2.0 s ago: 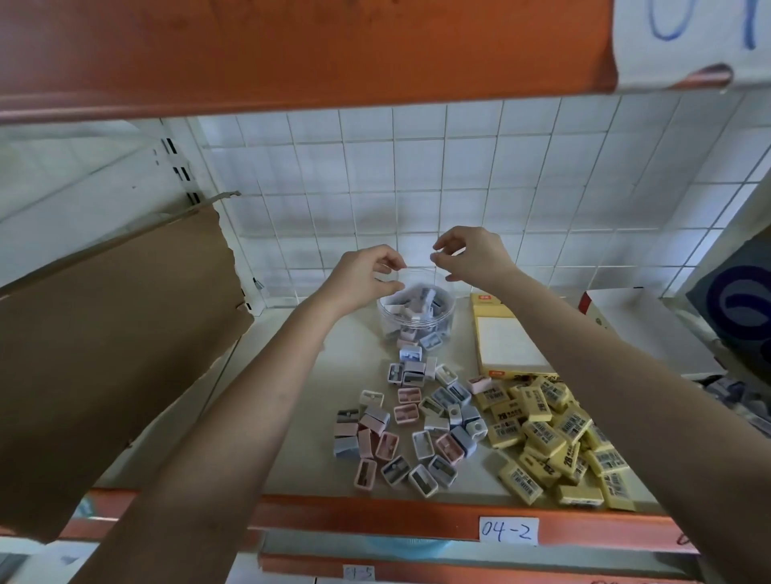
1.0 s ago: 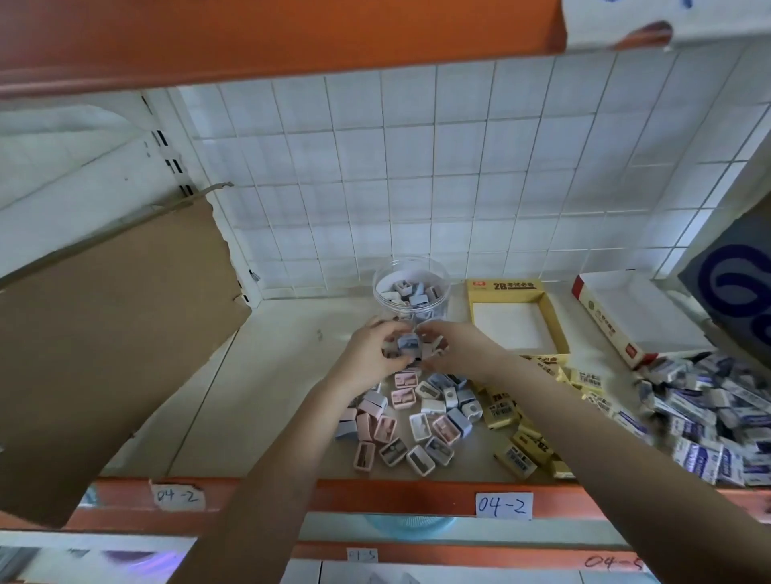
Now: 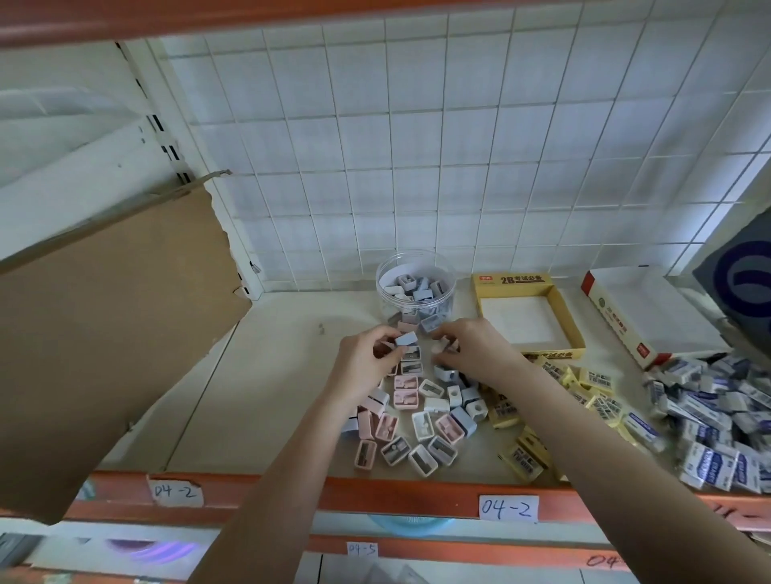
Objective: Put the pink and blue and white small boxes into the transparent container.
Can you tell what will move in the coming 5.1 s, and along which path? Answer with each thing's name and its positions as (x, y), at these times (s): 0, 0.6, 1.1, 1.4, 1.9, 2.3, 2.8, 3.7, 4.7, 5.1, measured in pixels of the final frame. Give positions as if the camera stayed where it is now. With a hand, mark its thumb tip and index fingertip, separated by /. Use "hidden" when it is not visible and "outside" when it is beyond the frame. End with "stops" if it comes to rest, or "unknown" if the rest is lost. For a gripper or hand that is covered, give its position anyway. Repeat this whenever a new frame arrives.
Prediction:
small blue box: (406, 340) (386, 310) (396, 247) hidden hidden hidden hidden hidden hidden hidden
small white box: (441, 346) (440, 301) (438, 242) hidden hidden hidden hidden hidden hidden hidden
bunch of small blue boxes: hidden hidden hidden hidden hidden hidden hidden (473, 385) (445, 389) (433, 382)
left hand: (404, 347)/(401, 331) (382, 322)/(384, 307) (390, 259)/(395, 241) (394, 268)/(402, 250) (394, 325)/(401, 308) (413, 378)/(418, 353) (452, 454)/(434, 377) (385, 423)/(368, 349) (388, 444)/(391, 349) (409, 424)/(390, 348)
right hand: (433, 356)/(429, 332) (435, 313)/(430, 294) (426, 243)/(431, 236) (428, 252)/(426, 240) (459, 300)/(446, 295) (477, 353)/(451, 343) (466, 324)/(446, 322) (480, 399)/(448, 355) (443, 426)/(416, 349) (424, 411)/(405, 347)

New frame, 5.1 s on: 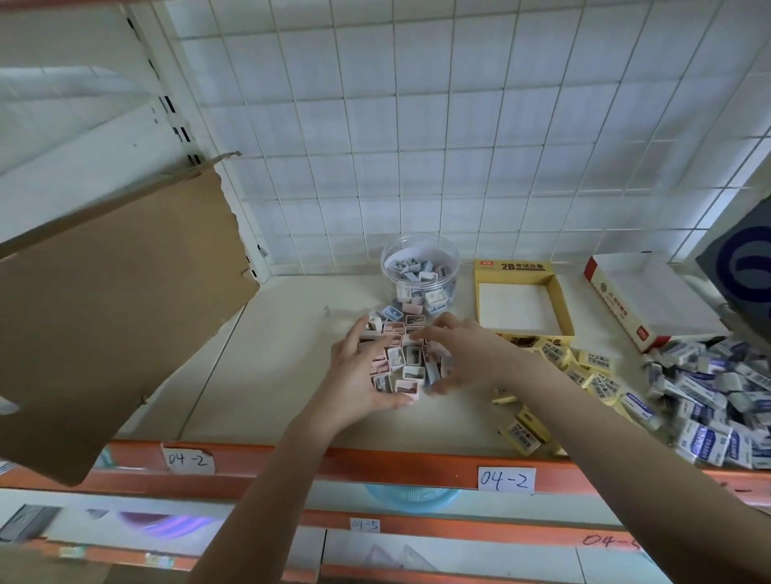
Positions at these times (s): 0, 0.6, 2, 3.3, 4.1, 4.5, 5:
bunch of small white and pink boxes: (396, 382) (394, 386) (410, 391) (412, 329) hidden hidden hidden
bunch of small blue boxes: (435, 361) (440, 361) (448, 340) (451, 299) hidden hidden hidden
left hand: (412, 401)/(393, 329) (408, 402)/(399, 345) (421, 415)/(431, 372) (419, 348)/(434, 321) (396, 252)/(394, 220) (378, 287)/(377, 268) (401, 334)/(391, 312)
right hand: (426, 389)/(408, 328) (433, 382)/(413, 350) (447, 354)/(432, 323) (447, 319)/(438, 291) (436, 241)/(430, 220) (411, 314)/(399, 298) (410, 352)/(400, 318)

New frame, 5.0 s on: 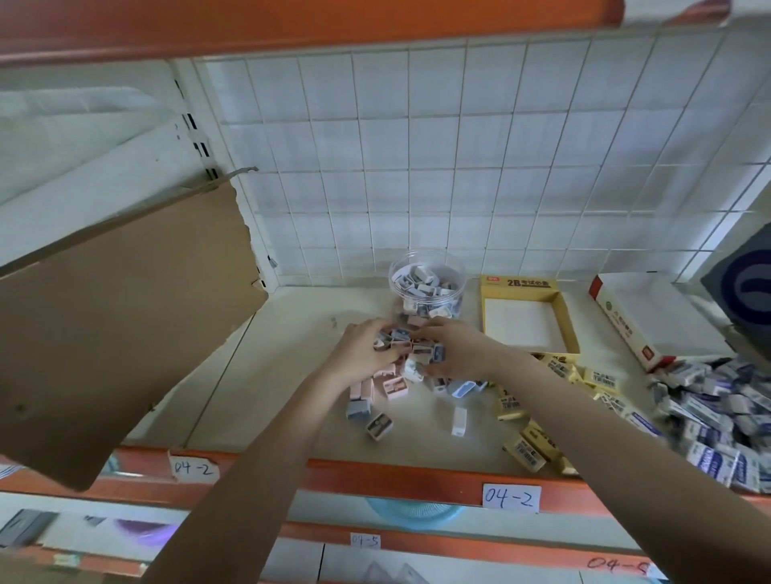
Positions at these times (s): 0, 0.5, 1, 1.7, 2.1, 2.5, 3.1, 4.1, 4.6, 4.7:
bunch of small pink and blue boxes: (392, 341) (394, 363) (395, 361) (395, 345) (393, 333) (398, 325) (406, 248) hidden hidden hidden
bunch of small white and blue boxes: (426, 352) (434, 365) (434, 364) (434, 369) (432, 365) (432, 355) (450, 250) hidden hidden hidden
left hand: (407, 347)/(398, 325) (394, 375)/(398, 353) (397, 374)/(397, 353) (395, 364)/(394, 338) (392, 351)/(394, 326) (396, 339)/(396, 316) (408, 268)/(398, 248) (399, 344)/(409, 320) (415, 363)/(415, 338) (410, 362)/(412, 339)
right hand: (416, 365)/(406, 332) (425, 381)/(410, 350) (433, 377)/(412, 348) (430, 379)/(414, 351) (427, 379)/(414, 358) (435, 361)/(420, 349) (449, 250)/(437, 245) (438, 347)/(422, 326) (437, 354)/(433, 348) (439, 353)/(431, 347)

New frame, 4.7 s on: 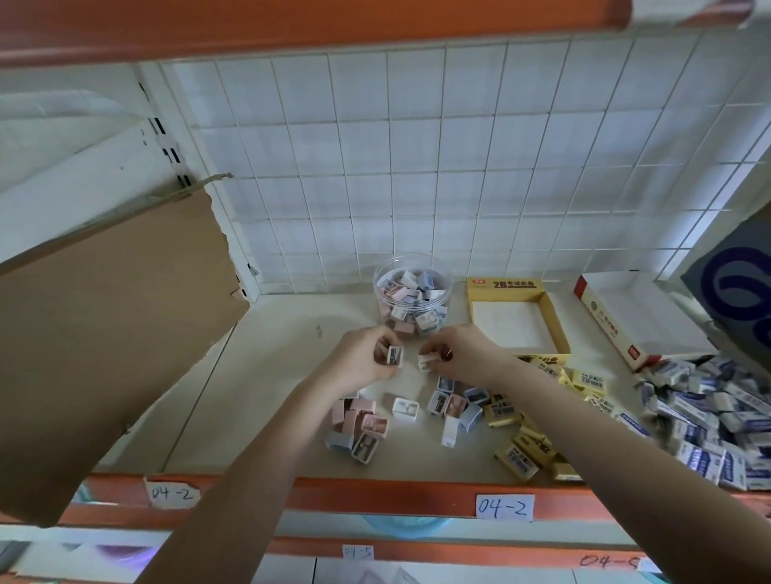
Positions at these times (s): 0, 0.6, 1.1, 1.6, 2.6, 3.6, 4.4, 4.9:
small white box: (394, 355) (396, 281) hidden hidden hidden hidden hidden hidden
small white box: (428, 360) (416, 280) hidden hidden hidden hidden hidden hidden
small white box: (406, 409) (406, 409) (406, 409) (406, 409) hidden (412, 399) (406, 375) (398, 265)
bunch of small pink, white and blue boxes: (458, 417) (458, 417) (458, 417) (453, 415) (445, 411) (441, 387) (447, 378) (439, 253)
left hand: (398, 370)/(399, 346) (385, 292)/(387, 258) (369, 369)/(368, 318) (411, 428)/(392, 359) (439, 414)/(424, 370) (431, 421)/(417, 385) (403, 384)/(404, 370) (401, 274)/(403, 258)
right hand: (427, 360)/(419, 354) (434, 280)/(426, 261) (443, 382)/(420, 337) (434, 405)/(425, 359) (488, 350)/(446, 331) (432, 398)/(423, 369) (437, 388)/(430, 371) (431, 262)/(423, 245)

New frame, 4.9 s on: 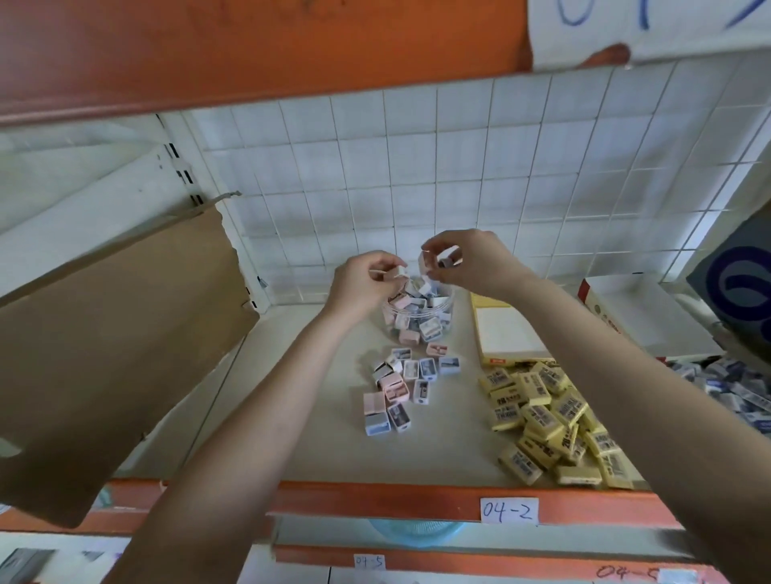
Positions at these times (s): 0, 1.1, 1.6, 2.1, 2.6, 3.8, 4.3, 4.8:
small pink box: (390, 380) (389, 381) (389, 380) (385, 382) (385, 380) (378, 362) (392, 275) (408, 300)
bunch of small white boxes: (417, 380) (413, 370) (411, 372) (416, 388) (418, 379) (424, 352) (439, 263) hidden
left hand: (402, 282)/(404, 266) (397, 385)/(397, 350) (393, 378)/(387, 351) (378, 380)/(385, 355) (369, 374)/(377, 366) (378, 376)/(379, 352) (396, 289)/(395, 266) (398, 294)/(402, 274)
right hand: (431, 269)/(423, 253) (412, 388)/(402, 343) (408, 385)/(411, 361) (395, 399)/(401, 364) (404, 391)/(406, 369) (421, 373)/(419, 337) (437, 279)/(433, 244) (429, 294)/(423, 262)

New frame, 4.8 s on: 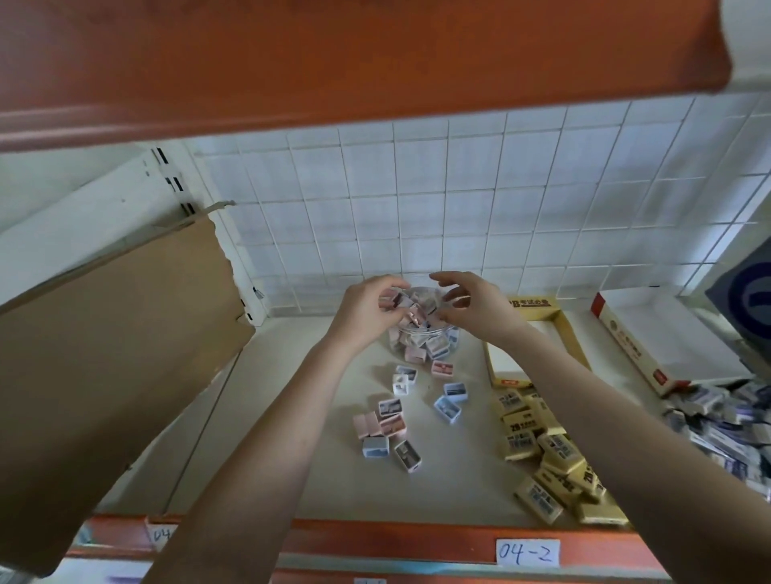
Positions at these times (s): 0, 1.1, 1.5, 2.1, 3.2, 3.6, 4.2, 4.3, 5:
bunch of small white boxes: (404, 379) (406, 381) (402, 383) (386, 379) (410, 295) hidden hidden hidden hidden
pair of small blue boxes: (451, 401) (448, 405) (453, 407) (439, 396) (433, 308) hidden hidden hidden hidden
bunch of small pink and white boxes: (400, 438) (400, 438) (400, 438) (400, 438) (400, 438) (400, 438) (399, 433) (399, 431) (419, 418)
left hand: (404, 309)/(408, 287) (413, 397)/(419, 363) (406, 396)/(414, 364) (404, 392)/(396, 365) (418, 302)/(415, 271) (410, 310)/(409, 280) (379, 461)/(376, 384) (381, 466)/(372, 387) (370, 445)/(377, 414)
right hand: (437, 310)/(431, 276) (439, 422)/(426, 386) (449, 423)/(430, 396) (429, 414)/(422, 385) (442, 293)/(429, 267) (443, 302)/(430, 285) (410, 477)/(382, 386) (410, 478)/(382, 386) (409, 452)/(396, 409)

